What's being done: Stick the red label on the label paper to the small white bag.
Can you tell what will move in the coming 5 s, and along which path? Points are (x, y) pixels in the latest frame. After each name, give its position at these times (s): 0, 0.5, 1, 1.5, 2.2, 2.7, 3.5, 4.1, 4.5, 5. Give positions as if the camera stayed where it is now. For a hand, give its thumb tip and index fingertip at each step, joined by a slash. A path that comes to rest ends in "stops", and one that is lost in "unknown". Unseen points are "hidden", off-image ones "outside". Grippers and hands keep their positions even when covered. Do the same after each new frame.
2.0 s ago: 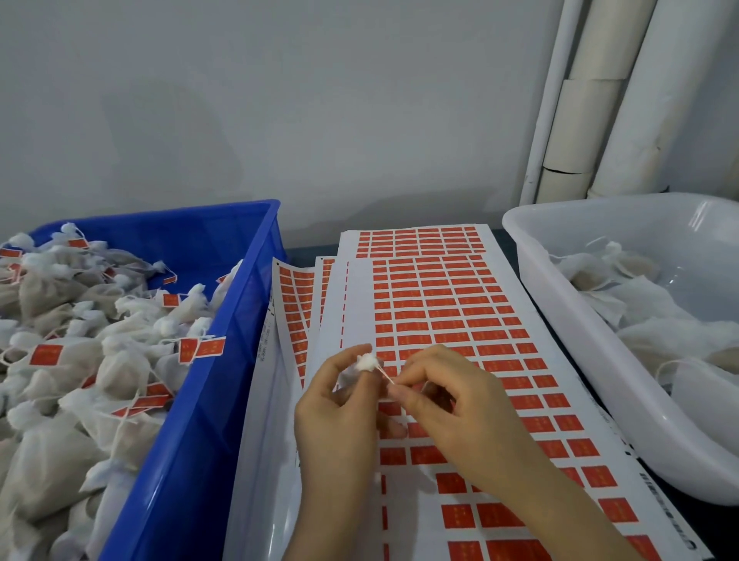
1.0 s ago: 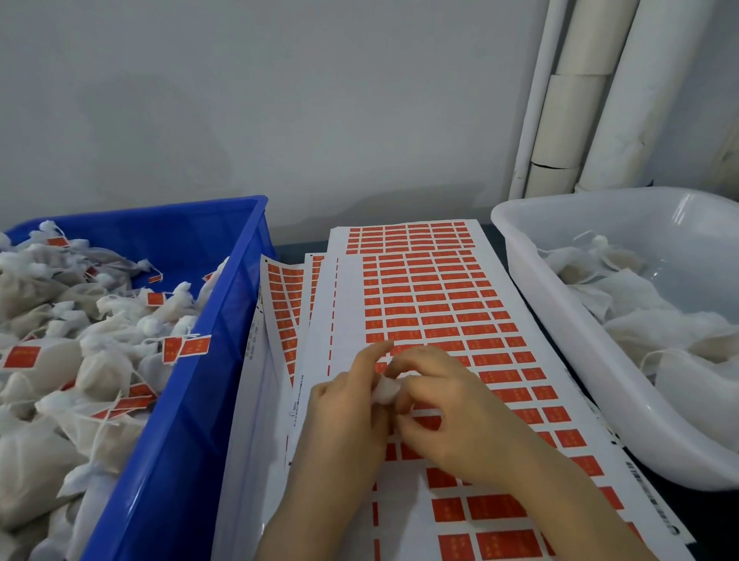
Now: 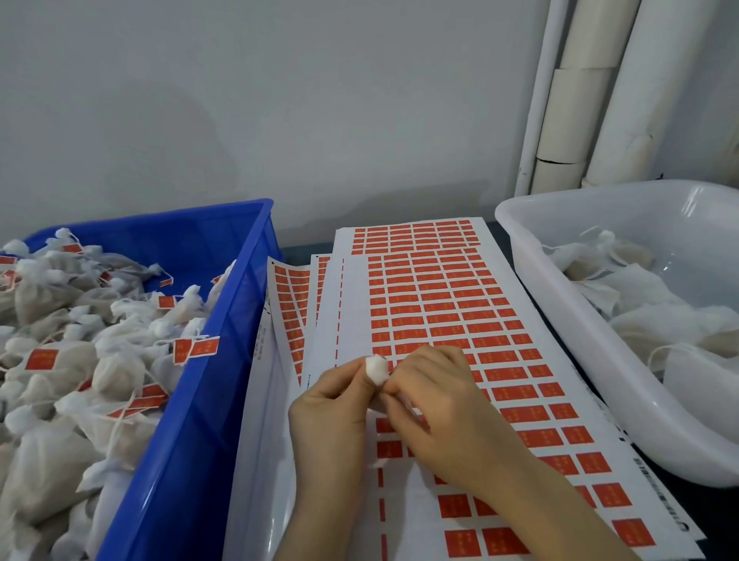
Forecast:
small white drawstring bag: (376, 377) (384, 392) (412, 413) (400, 408) (397, 396) (415, 427) (436, 440) (423, 410) (411, 416) (412, 448)
left hand: (375, 355)/(380, 353) (366, 346)/(384, 351) (410, 385)/(422, 373) (385, 357)/(399, 359) (384, 357)/(395, 363) (398, 362)/(409, 367) (446, 379)/(443, 362) (433, 364)/(435, 364) (405, 370)/(410, 372) (412, 369)/(422, 382)
right hand: (378, 392)/(380, 396) (387, 375)/(383, 372) (403, 363)/(401, 355) (410, 355)/(393, 344) (399, 364)/(400, 372) (404, 367)/(406, 377) (461, 322)/(459, 334) (447, 329)/(441, 344) (445, 330)/(441, 345) (433, 334)/(423, 350)

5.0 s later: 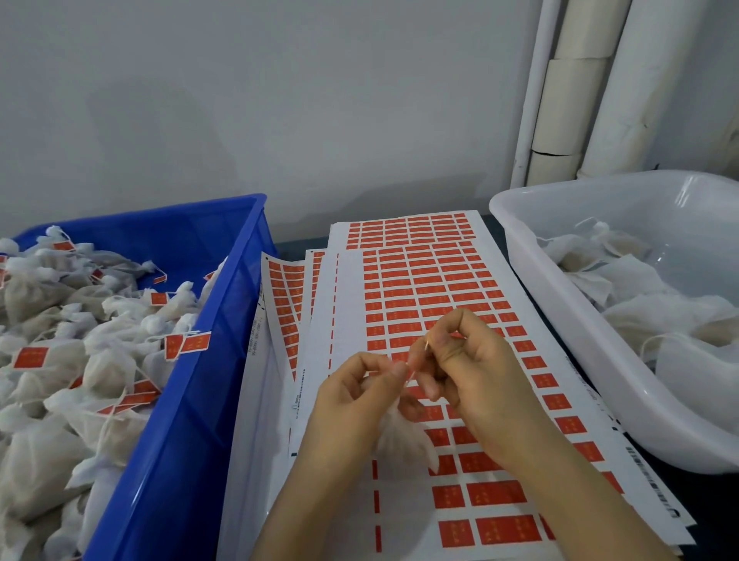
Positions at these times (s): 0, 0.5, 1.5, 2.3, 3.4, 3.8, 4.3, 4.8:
small white drawstring bag: (405, 440) (420, 468) (318, 467) (319, 466) (319, 497) (323, 495) (321, 498) (291, 509)
red label: hidden hidden hidden hidden (410, 401) (408, 395) (411, 400) (427, 398)
sheet of red labels: (406, 335) (406, 335) (406, 335) (428, 355) (408, 360) (406, 361) stops
left hand: (405, 362)/(415, 374) (409, 384)/(432, 396) (315, 369)/(322, 381) (319, 355)/(330, 363) (367, 405)/(373, 372) (365, 413)/(367, 369) (368, 408)/(366, 371) (347, 424)/(353, 390)
right hand: (426, 326)/(416, 342) (402, 342)/(400, 350) (369, 454)/(387, 335) (391, 404)/(414, 303) (371, 438)/(406, 397) (389, 408)/(409, 399) (396, 402)/(411, 418) (430, 375)/(429, 390)

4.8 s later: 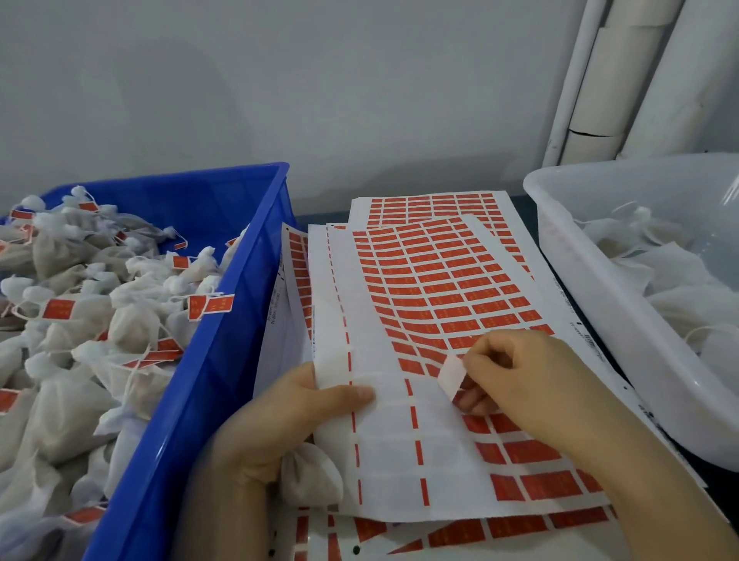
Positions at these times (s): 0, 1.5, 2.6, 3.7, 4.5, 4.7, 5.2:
small white drawstring bag: (309, 475) (413, 440) (419, 443) (425, 446) (427, 446) (428, 445) (433, 446)
red label: (451, 376) (481, 302) (423, 330) (427, 335) (429, 336) (428, 336) (431, 330)
sheet of red labels: (433, 339) (452, 368) stops
left hand: (370, 396)/(374, 363) (411, 321)/(433, 317) (422, 331)/(442, 314) (428, 336)/(441, 324) (446, 340)/(417, 302) (442, 341)/(430, 326) (447, 342)/(410, 321)
right hand: (455, 353)/(454, 369) (490, 285)/(479, 283) (433, 326)/(440, 301) (458, 306)/(440, 301) (436, 324)/(442, 328) (434, 323)/(445, 332) (440, 318)/(442, 325)

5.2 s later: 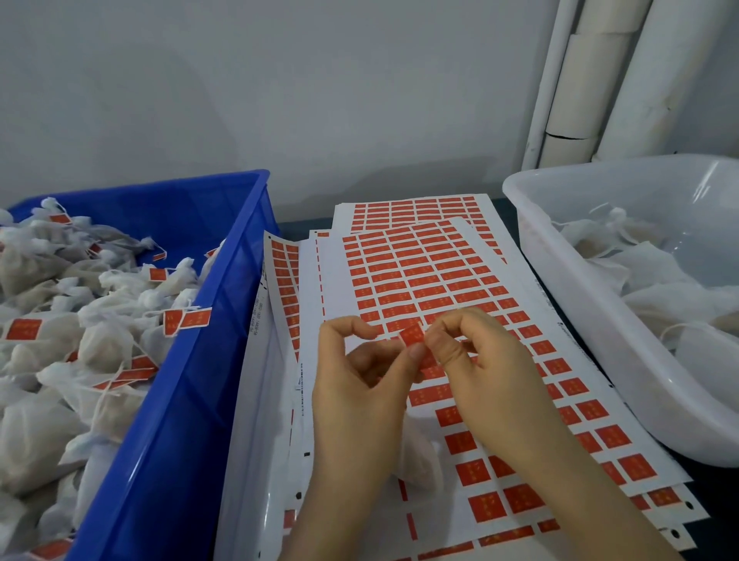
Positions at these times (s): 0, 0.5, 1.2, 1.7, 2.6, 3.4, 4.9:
small white drawstring bag: (418, 456) (416, 447) (416, 448) (409, 445) (410, 451) (407, 455) (432, 353)
red label: (413, 338) (419, 334) (419, 350) (399, 330) (404, 334) (400, 344) (458, 284)
left hand: (429, 349)/(392, 329) (426, 356)/(424, 323) (429, 355)/(422, 332) (396, 339)/(409, 330) (396, 340)/(412, 326) (392, 333)/(401, 349) (312, 322)/(348, 319)
right hand: (422, 325)/(424, 332) (429, 332)/(429, 334) (419, 335)/(419, 335) (407, 338)/(420, 304) (404, 338)/(426, 297) (398, 354)/(398, 336) (434, 294)/(423, 288)

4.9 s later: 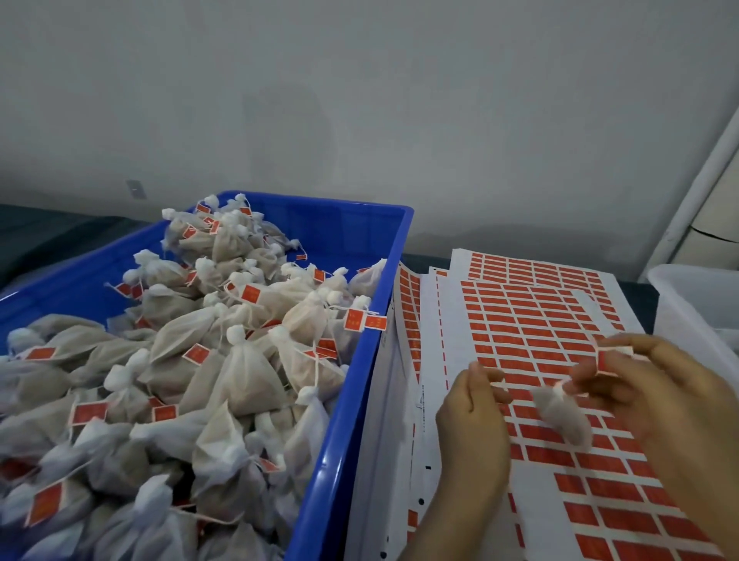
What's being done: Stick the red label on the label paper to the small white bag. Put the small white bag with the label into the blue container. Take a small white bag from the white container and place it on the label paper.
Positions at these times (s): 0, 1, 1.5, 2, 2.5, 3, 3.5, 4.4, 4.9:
small white drawstring bag: (563, 416) (365, 282) (371, 274) stops
small white drawstring bag: hidden hidden hidden outside outside (630, 436) (553, 414) (560, 442) (578, 461)
red label: (611, 360) (393, 273) (387, 279) stops
left hand: (464, 354)/(492, 360) (506, 381)/(531, 403) (515, 389)/(528, 404) (529, 400)/(537, 418) (561, 442)/(552, 404) (562, 373)/(550, 356) (553, 390)/(539, 387) (594, 426)/(588, 432) (579, 408)/(593, 446)
right hand: (584, 362)/(572, 354) (397, 254)/(378, 256) (693, 285)/(676, 271) outside outside (581, 378)/(585, 383) (609, 399)/(581, 401) (643, 372)/(609, 382) (625, 386)/(599, 370)

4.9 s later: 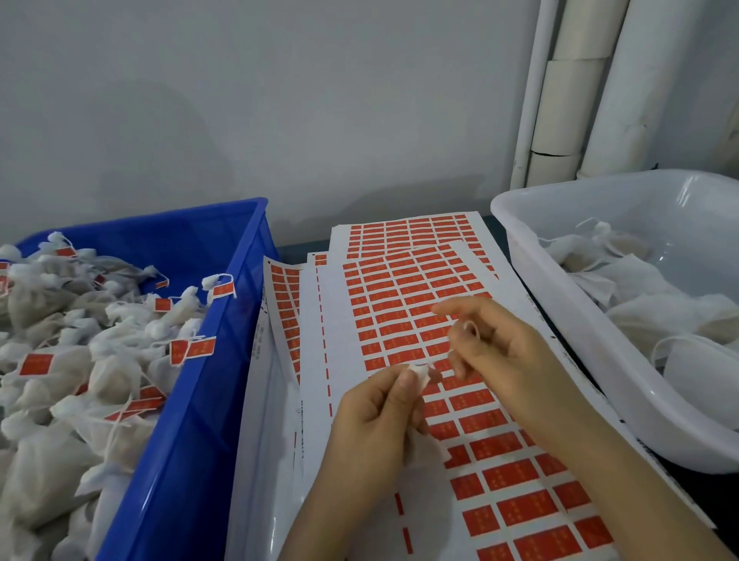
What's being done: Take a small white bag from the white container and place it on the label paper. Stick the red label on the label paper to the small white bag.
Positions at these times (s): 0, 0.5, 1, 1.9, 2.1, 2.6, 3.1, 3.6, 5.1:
small white drawstring bag: (423, 422) (428, 379) (394, 384) (400, 405) (401, 404) (390, 383) (393, 389) (393, 401) (409, 401)
left hand: (416, 369)/(441, 399) (379, 345)/(408, 388) (382, 353)/(415, 377) (405, 388)/(405, 407) (397, 389)/(398, 387) (383, 362)/(380, 374) (402, 396)/(396, 381) (394, 369)/(395, 360) (380, 357)/(396, 363)
right hand: (448, 332)/(429, 322) (425, 354)/(436, 363) (398, 401)/(400, 399) (396, 419)/(415, 428) (391, 413)/(409, 422) (384, 406)/(397, 411) (393, 416)/(387, 390) (392, 382)/(384, 378) (400, 380)/(402, 376)

